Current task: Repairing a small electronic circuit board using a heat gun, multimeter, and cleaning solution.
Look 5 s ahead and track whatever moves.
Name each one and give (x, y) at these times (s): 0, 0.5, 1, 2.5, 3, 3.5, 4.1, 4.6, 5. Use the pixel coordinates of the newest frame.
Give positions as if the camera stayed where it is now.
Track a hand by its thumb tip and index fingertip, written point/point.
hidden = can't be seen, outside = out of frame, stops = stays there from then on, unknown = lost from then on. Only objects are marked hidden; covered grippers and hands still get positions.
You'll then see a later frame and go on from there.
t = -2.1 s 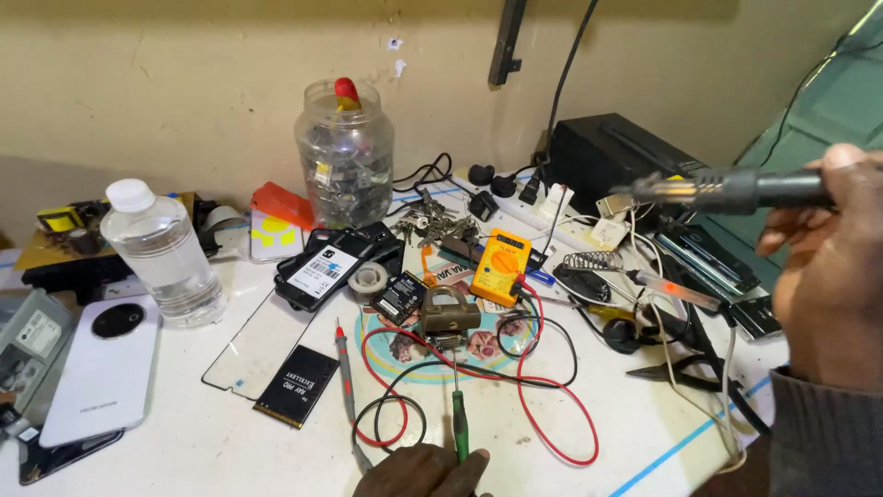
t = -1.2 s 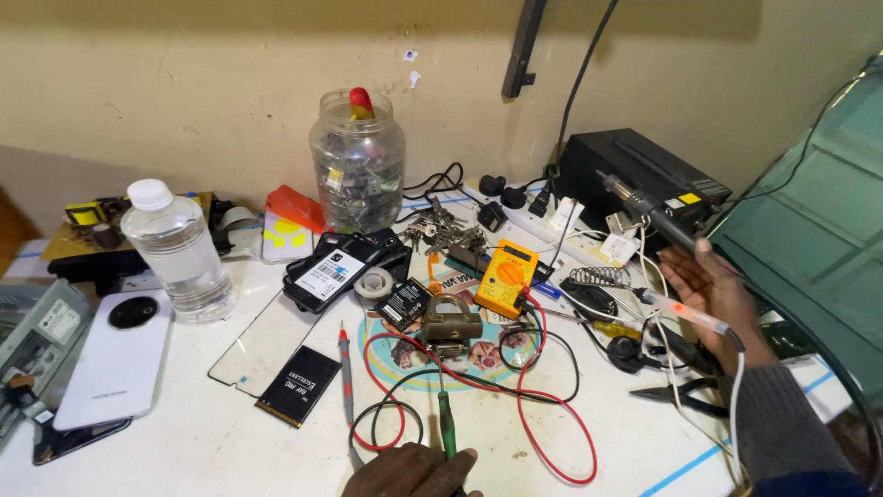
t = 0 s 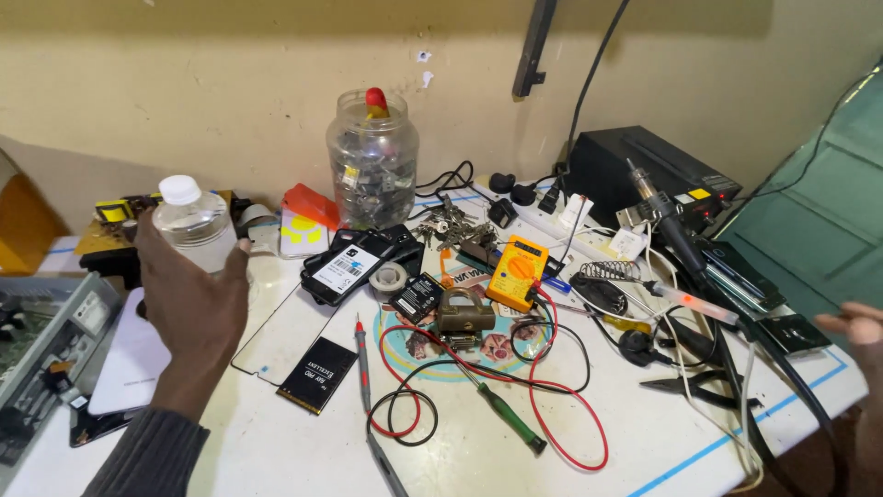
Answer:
clear plastic bottle with white cap: (197, 237) (507, 373) (619, 428) (589, 396) (619, 355) (585, 288) (571, 288) stops
left hand: (245, 246)/(141, 209) (540, 364)/(499, 307) (580, 461)/(555, 434) (561, 460)/(528, 393) (446, 379)/(435, 350) (455, 329)/(447, 292) (457, 324)/(458, 298) stops
right hand: (851, 337)/(835, 305) (575, 436)/(568, 387) (625, 482)/(649, 414) (583, 416)/(624, 378) (667, 357)/(674, 324) (564, 296)/(590, 316) (527, 295)/(564, 286) (533, 293)/(561, 285) (535, 296)/(560, 286)

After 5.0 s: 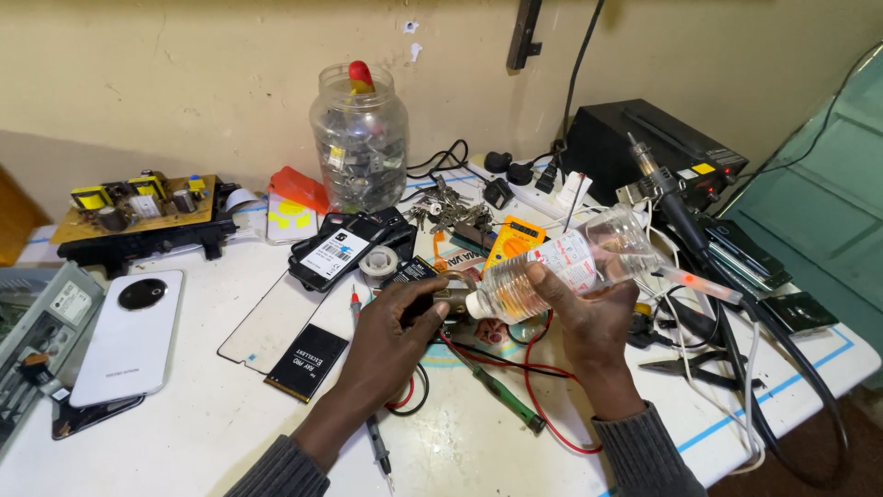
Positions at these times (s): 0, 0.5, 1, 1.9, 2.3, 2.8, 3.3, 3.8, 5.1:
clear plastic bottle with white cap: (560, 268) (559, 271) (558, 272) (510, 257) (235, 188) (189, 221) (195, 222) stops
left hand: (443, 304)/(446, 278) (442, 305)/(445, 275) (439, 304)/(443, 274) (514, 302)/(500, 284) (278, 196)/(199, 183) (223, 222)/(148, 204) (240, 236)/(172, 222) (242, 235)/(176, 224) (243, 240)/(168, 218)
right hand: (527, 275)/(553, 264) (520, 275)/(552, 270) (525, 278)/(557, 271) (528, 290)/(493, 273) (496, 293)/(509, 253) (520, 270)/(522, 262) (733, 160)/(704, 173) (715, 181)/(686, 193) (563, 313)/(562, 310)

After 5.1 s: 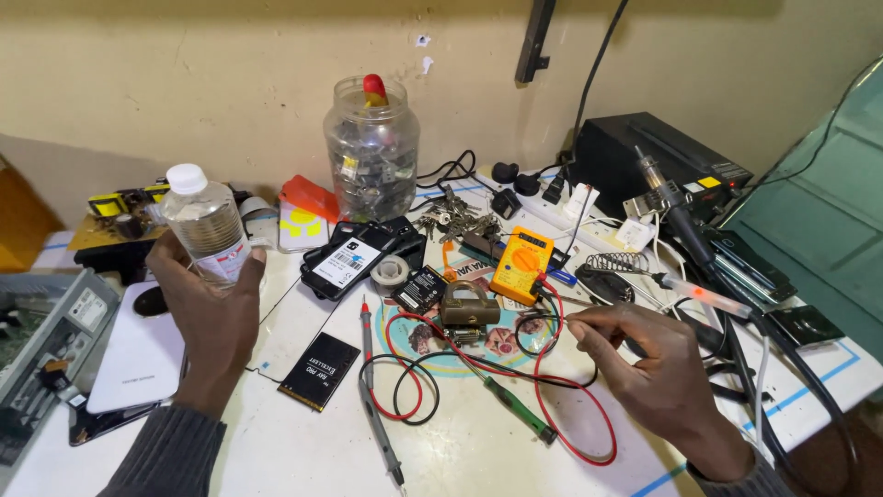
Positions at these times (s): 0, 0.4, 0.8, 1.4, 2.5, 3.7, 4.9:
brass padlock: (468, 309) (466, 309) (471, 304) (482, 283) stops
left hand: (255, 253)/(181, 231) (217, 245)/(137, 238) (448, 314)/(426, 258) (458, 344)/(449, 280) (457, 312)/(462, 320) (450, 301)/(457, 316) (448, 297)/(458, 307)
right hand: (573, 330)/(571, 326) (495, 320)/(480, 292) (477, 330)/(474, 297) (494, 294)/(488, 274) (485, 296)/(488, 268) (497, 308)/(493, 295) (495, 317)/(494, 298)

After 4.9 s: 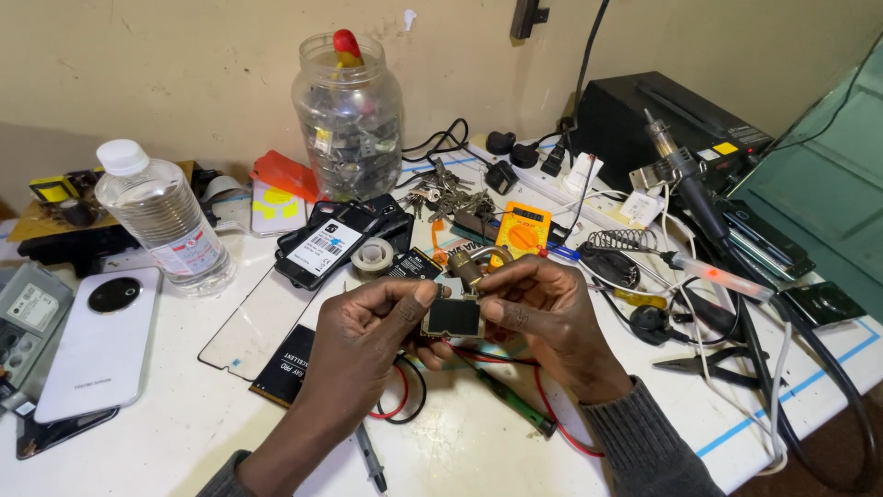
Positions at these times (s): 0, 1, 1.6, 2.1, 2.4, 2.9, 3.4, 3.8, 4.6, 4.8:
small circuit board with screen: (453, 316) (442, 299) (439, 303) (433, 303) (427, 316) (428, 347) (395, 343) stops
soldering iron with glowing clear handle: (722, 277) (722, 277) (722, 277) (722, 277) (722, 277) (799, 276) (691, 316) (552, 290) (604, 206) (600, 211)
left hand: (430, 290)/(445, 298) (447, 314)/(441, 264) (444, 322)/(444, 273) (427, 313)/(423, 272) (415, 316)/(425, 285) (421, 334)/(433, 322) (381, 309)/(396, 289) (307, 266)/(290, 215) (307, 204)/(310, 171) (428, 216)/(443, 208)
right hand: (486, 309)/(485, 288) (473, 319)/(477, 287) (458, 316)/(469, 308) (470, 311)/(458, 302) (592, 310)/(581, 299) (833, 276)/(796, 262) (664, 290)/(683, 303) (511, 273)/(504, 258) (570, 178)/(565, 178) (575, 186)/(569, 185)

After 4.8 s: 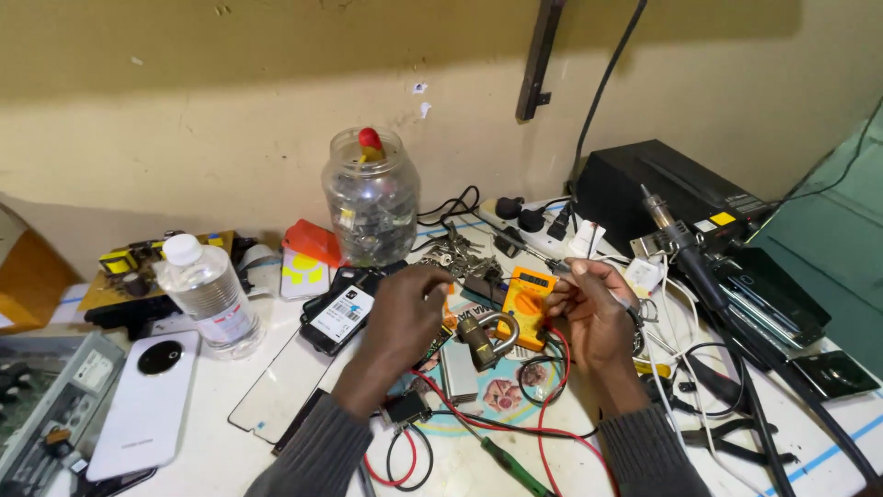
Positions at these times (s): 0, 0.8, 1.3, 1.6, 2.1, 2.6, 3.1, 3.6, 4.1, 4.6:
soldering iron with glowing clear handle: (596, 286) (586, 301) (565, 317) (573, 310) (593, 293) (602, 286) (598, 268) (582, 288) (604, 276) (604, 280)
flat brown and green sharpening stone: (483, 290) (456, 267) (456, 270) (456, 269) (470, 261) (468, 263) (465, 255) (466, 260) (461, 257) (460, 256)
left hand: (439, 288)/(453, 280) (439, 265)/(433, 256) (442, 276)/(451, 259) (447, 274)/(460, 257) (453, 277)/(464, 249) (452, 274)/(463, 249) (456, 275)/(465, 247) (454, 276)/(467, 252) (448, 272)/(460, 248) (449, 271)/(462, 246)
right hand: (573, 262)/(568, 259) (559, 278)/(554, 273) (530, 304)/(539, 291) (540, 303)/(548, 290) (549, 292)/(562, 283) (552, 286)/(567, 271) (543, 274)/(557, 261) (536, 278)/(555, 263) (551, 277)/(566, 271) (567, 276)/(580, 269)

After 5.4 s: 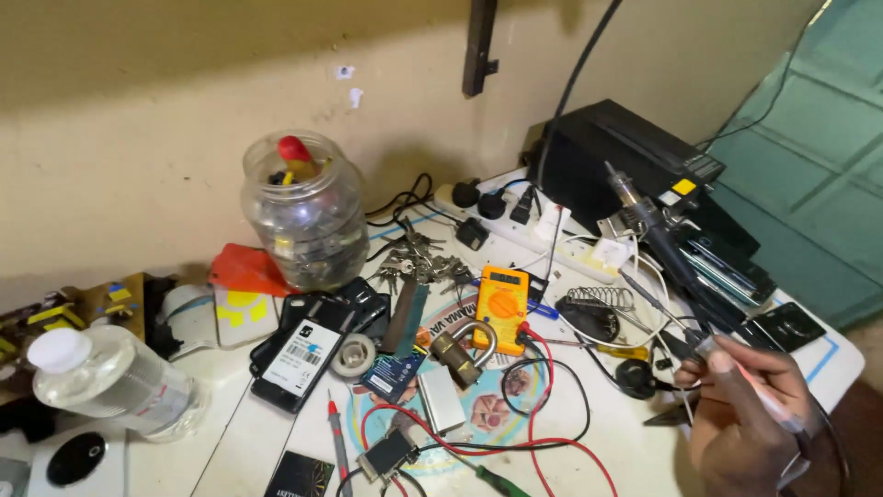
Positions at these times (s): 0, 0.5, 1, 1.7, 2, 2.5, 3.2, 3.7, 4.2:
soldering iron with glowing clear handle: (752, 382) (691, 369) (648, 384) (448, 413) (453, 401) (471, 435) (512, 427) (539, 417) (537, 416)
grey solder wire spool: (353, 356) (353, 356) (353, 356) (353, 356) (323, 391) (339, 419) (383, 437) (420, 432) (422, 429)
black phone with white label: (302, 358) (302, 358) (302, 358) (302, 358) (302, 358) (302, 358) (302, 358) (243, 401) (250, 329)
right hand: (699, 355)/(707, 348) (665, 352)/(669, 343) (624, 364)/(622, 352) (413, 413)/(399, 382) (431, 395)/(412, 370) (393, 443)/(409, 396) (443, 438)/(458, 405) (464, 419)/(488, 385) (466, 412)/(484, 380)

